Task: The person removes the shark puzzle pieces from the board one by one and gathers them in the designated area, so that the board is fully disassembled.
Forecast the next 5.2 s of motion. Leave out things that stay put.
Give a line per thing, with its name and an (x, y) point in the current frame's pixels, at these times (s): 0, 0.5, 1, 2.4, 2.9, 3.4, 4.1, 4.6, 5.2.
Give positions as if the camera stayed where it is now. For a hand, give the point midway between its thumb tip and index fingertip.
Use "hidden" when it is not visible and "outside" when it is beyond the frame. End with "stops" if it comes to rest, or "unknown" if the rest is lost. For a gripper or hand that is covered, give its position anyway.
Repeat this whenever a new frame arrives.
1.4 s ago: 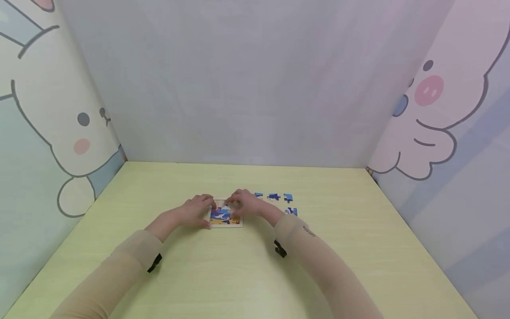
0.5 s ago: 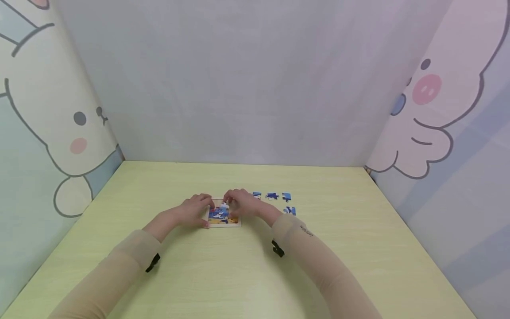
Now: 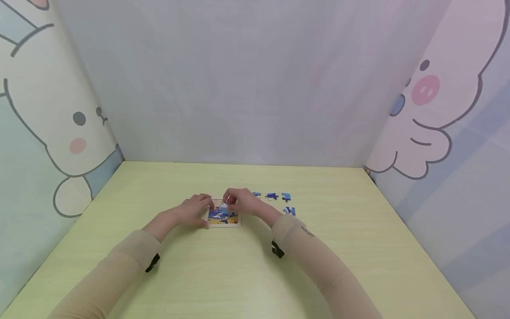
light blue and white puzzle piece: (224, 209) (228, 206) (242, 205) (274, 210) stops
right hand: (223, 207) (227, 201) (242, 199) (276, 207) (274, 203) (265, 196) (240, 199) (223, 205) (216, 212)

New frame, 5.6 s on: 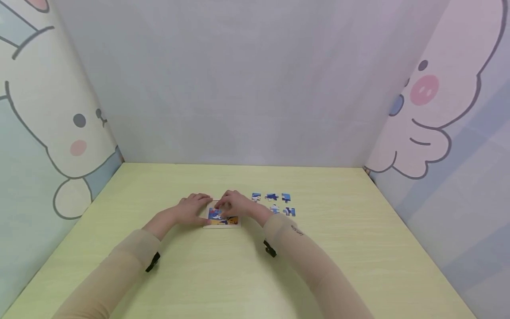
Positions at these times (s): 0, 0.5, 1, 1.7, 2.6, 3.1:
purple and blue puzzle piece: (214, 213) (213, 212) (214, 211) (216, 208) (230, 204) (247, 205)
right hand: (216, 214) (215, 213) (216, 210) (218, 207) (232, 203) (248, 205)

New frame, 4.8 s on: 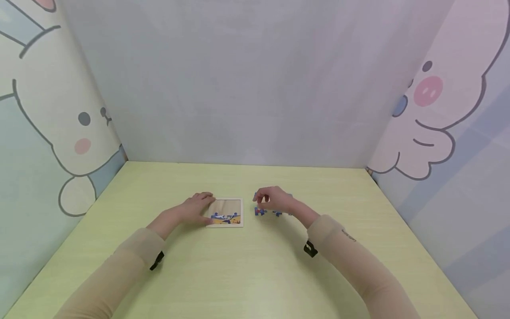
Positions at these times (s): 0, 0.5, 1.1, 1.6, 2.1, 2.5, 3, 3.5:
orange and blue corner puzzle piece: (236, 220) (236, 220) (236, 220) (236, 219) (236, 219) (236, 218) (237, 214) (256, 206)
right hand: (256, 206) (242, 211) (233, 220) (233, 221) (233, 221) (233, 221) (235, 213) (253, 205)

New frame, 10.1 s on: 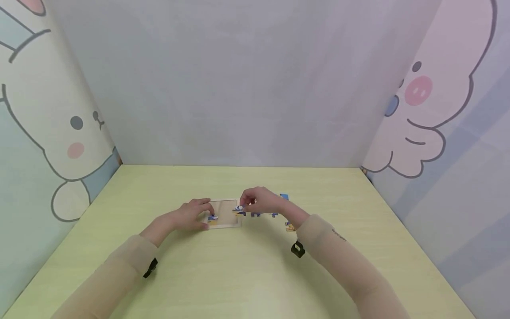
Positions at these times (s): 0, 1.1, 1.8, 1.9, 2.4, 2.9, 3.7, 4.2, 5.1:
navy, white and orange puzzle piece: (240, 212) (273, 225) stops
right hand: (242, 211) (276, 225) (277, 224) (276, 222) (261, 214) (237, 210) (217, 220) (215, 222) (213, 218)

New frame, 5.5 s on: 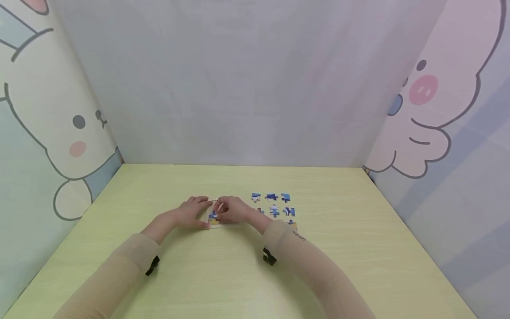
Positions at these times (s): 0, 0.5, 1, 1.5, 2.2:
yellow and blue corner puzzle piece: (214, 218) (217, 216) (230, 212) (247, 214) (258, 225)
right hand: (213, 216) (216, 214) (229, 209) (246, 213) (257, 225)

